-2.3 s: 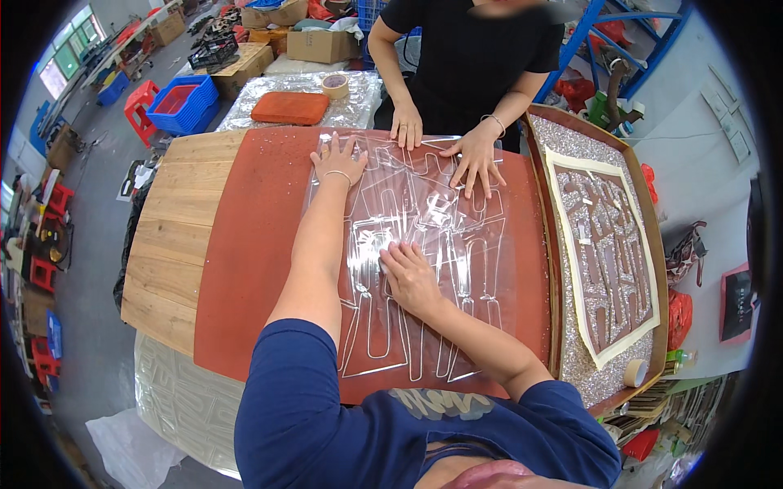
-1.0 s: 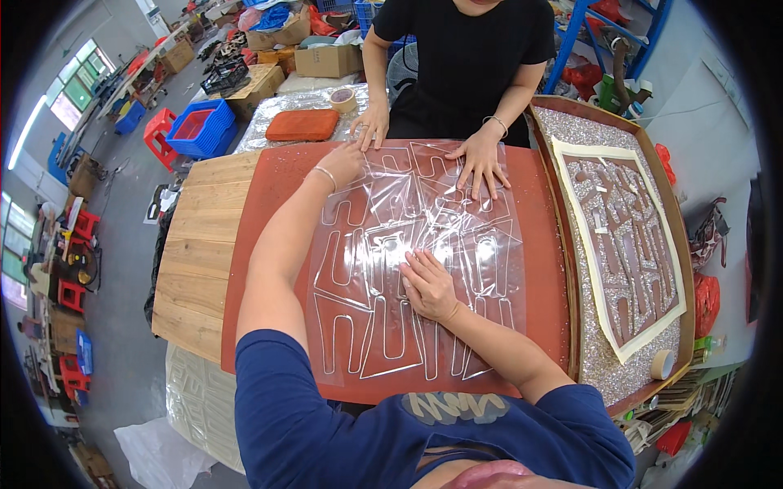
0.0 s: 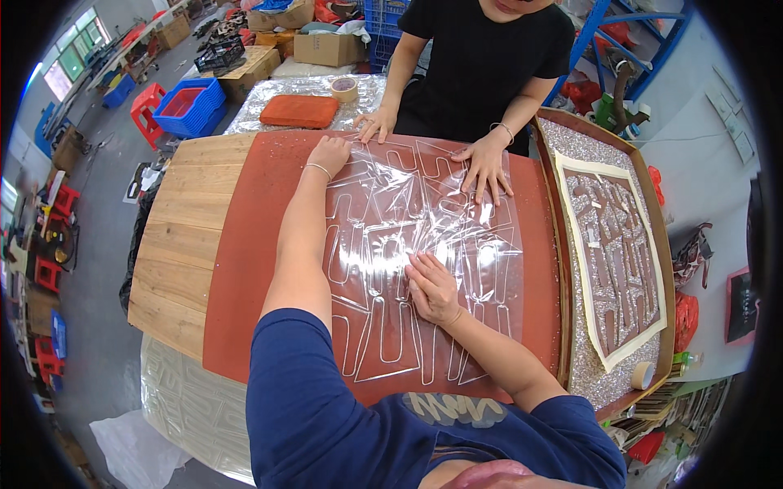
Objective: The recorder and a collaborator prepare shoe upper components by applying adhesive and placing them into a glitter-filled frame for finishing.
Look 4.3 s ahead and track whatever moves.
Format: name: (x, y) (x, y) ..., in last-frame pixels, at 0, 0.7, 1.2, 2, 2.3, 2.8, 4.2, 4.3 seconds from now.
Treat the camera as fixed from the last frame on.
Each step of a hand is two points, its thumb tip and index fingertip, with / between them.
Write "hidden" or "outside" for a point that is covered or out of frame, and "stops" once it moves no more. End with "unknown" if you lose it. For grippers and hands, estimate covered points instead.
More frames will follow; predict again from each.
large clear plastic film: (423, 238) (420, 283) (436, 369) (430, 456) (430, 459) (481, 476) outside outside
left hand: (344, 153)/(343, 151) (326, 187)/(322, 188) (282, 300)/(286, 296) (284, 432)/(281, 436) (269, 435)/(265, 437) (456, 488)/(462, 465) outside outside/(245, 487)
right hand: (415, 281)/(410, 267) (470, 275)/(465, 260) (499, 349)/(490, 339) outside outside (470, 487)/outside (501, 368)/(500, 353) (497, 372)/(496, 357)

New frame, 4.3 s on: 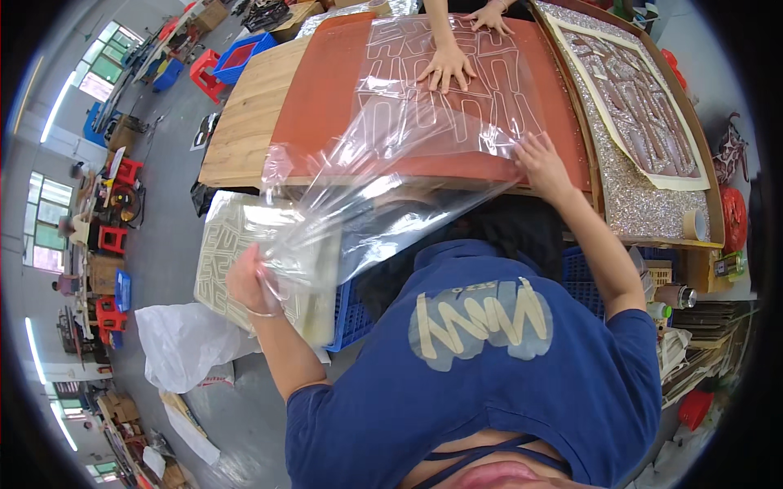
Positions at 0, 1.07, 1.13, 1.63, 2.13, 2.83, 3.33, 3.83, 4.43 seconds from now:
large clear plastic film: (367, 196) (215, 238) (205, 235) (357, 103) (290, 92) (267, 117) (272, 122) (258, 114) (258, 114)
left hand: (264, 256)/(258, 245) (131, 351)/(130, 348) (128, 350)/(128, 344) (246, 210)/(252, 180) (220, 137)/(228, 134) (229, 179)/(219, 182) (234, 180)/(202, 185) (340, 151)/(320, 141) (378, 174)/(359, 167)
right hand: (522, 163)/(516, 143) (282, 182)/(287, 180) (279, 141)/(285, 140) outside outside (253, 13)/outside (377, 71)/(358, 61) (430, 150)/(420, 137) (400, 158)/(390, 148)

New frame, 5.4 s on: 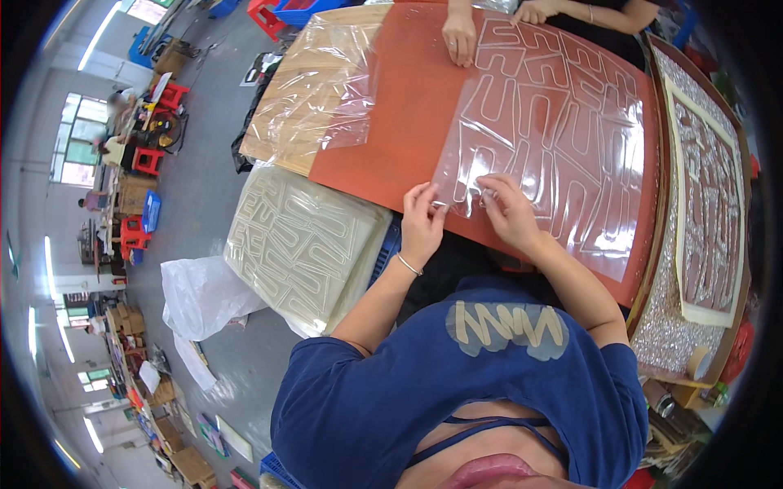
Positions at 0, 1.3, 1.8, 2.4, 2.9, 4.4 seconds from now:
narrow strip of clear film: hidden hidden hidden hidden (456, 152) (397, 165)
left hand: (443, 208)/(434, 187) (437, 196)/(436, 192) (430, 197)/(430, 193) (434, 197)/(430, 187) (440, 186)/(438, 153) (365, 207)/(367, 206)
right hand: (490, 195)/(483, 179) (482, 126)/(479, 119) (473, 188)/(467, 170) (458, 129)/(453, 116) (442, 222)/(434, 204) (406, 114)/(406, 115)

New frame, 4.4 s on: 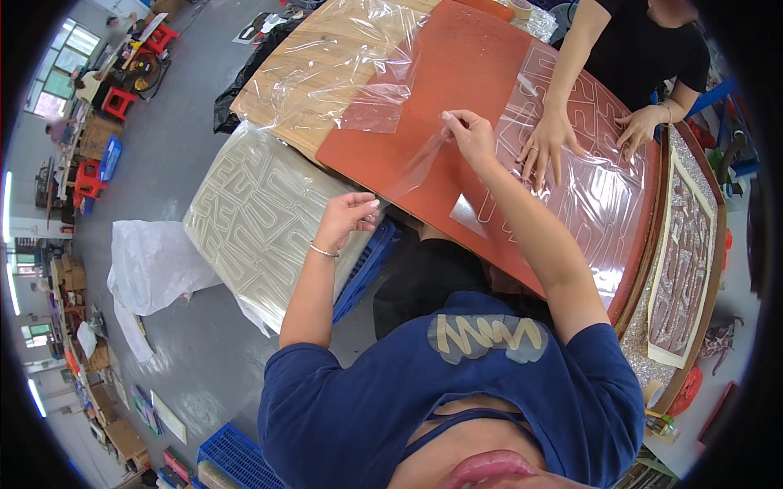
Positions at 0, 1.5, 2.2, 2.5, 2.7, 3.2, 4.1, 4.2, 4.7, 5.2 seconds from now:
narrow strip of clear film: (418, 165) (414, 151) (407, 142) (405, 143) stops
left hand: (376, 203)/(375, 202) (347, 191)/(360, 191) (386, 183)/(383, 168) (375, 185)/(374, 178) (374, 183)/(366, 177) (361, 183)/(357, 191) (362, 194)/(369, 188) (360, 194)/(366, 187) (355, 193)/(358, 188) (369, 186)/(368, 183)
right hand: (445, 116)/(442, 116) (438, 89)/(453, 80) (435, 88)/(450, 79) (434, 88)/(450, 78) (434, 89)/(449, 79) (437, 86)/(451, 77) stops

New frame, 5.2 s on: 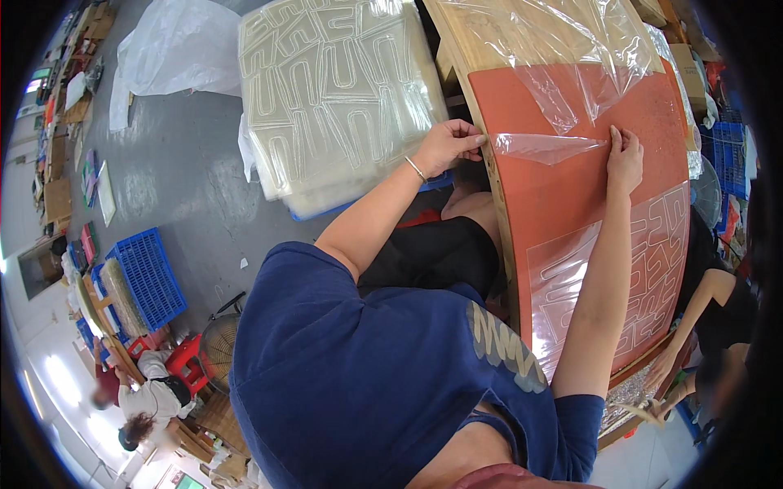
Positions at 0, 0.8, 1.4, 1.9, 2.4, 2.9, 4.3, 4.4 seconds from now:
narrow strip of clear film: (547, 147) (546, 147) (541, 143) (567, 149) stops
brown stencil with cream tape border: (625, 402) (625, 402) (625, 402) (625, 402) (625, 402) outside (618, 296) (617, 295)
left hand: (480, 138)/(479, 133) (473, 134)/(478, 139) (465, 127)/(478, 139) (475, 238)/(462, 244) (481, 258)/(471, 252) (527, 344)/(525, 336) (639, 182)/(640, 206) (643, 178)/(641, 211)
right hand: (614, 128)/(624, 133) (615, 127)/(625, 133) (606, 135)/(621, 137) (582, 328)/(594, 335) (554, 478)/outside (603, 483)/(611, 488) (550, 432)/(567, 421) (549, 433)/(566, 421)

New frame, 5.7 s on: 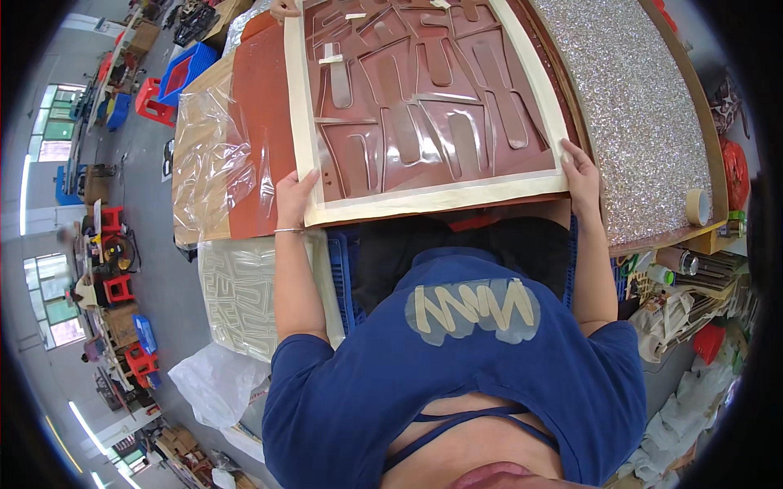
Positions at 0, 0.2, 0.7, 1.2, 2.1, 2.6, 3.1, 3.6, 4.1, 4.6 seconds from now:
right hand: (565, 155)/(564, 140) (564, 155)/(561, 140) (559, 158)/(557, 147) (561, 158)/(558, 147) (560, 156)/(557, 145) (539, 150)/(536, 125) (529, 148)/(522, 131) (509, 143)/(505, 121) (461, 163)/(465, 126) (465, 158)/(468, 129)

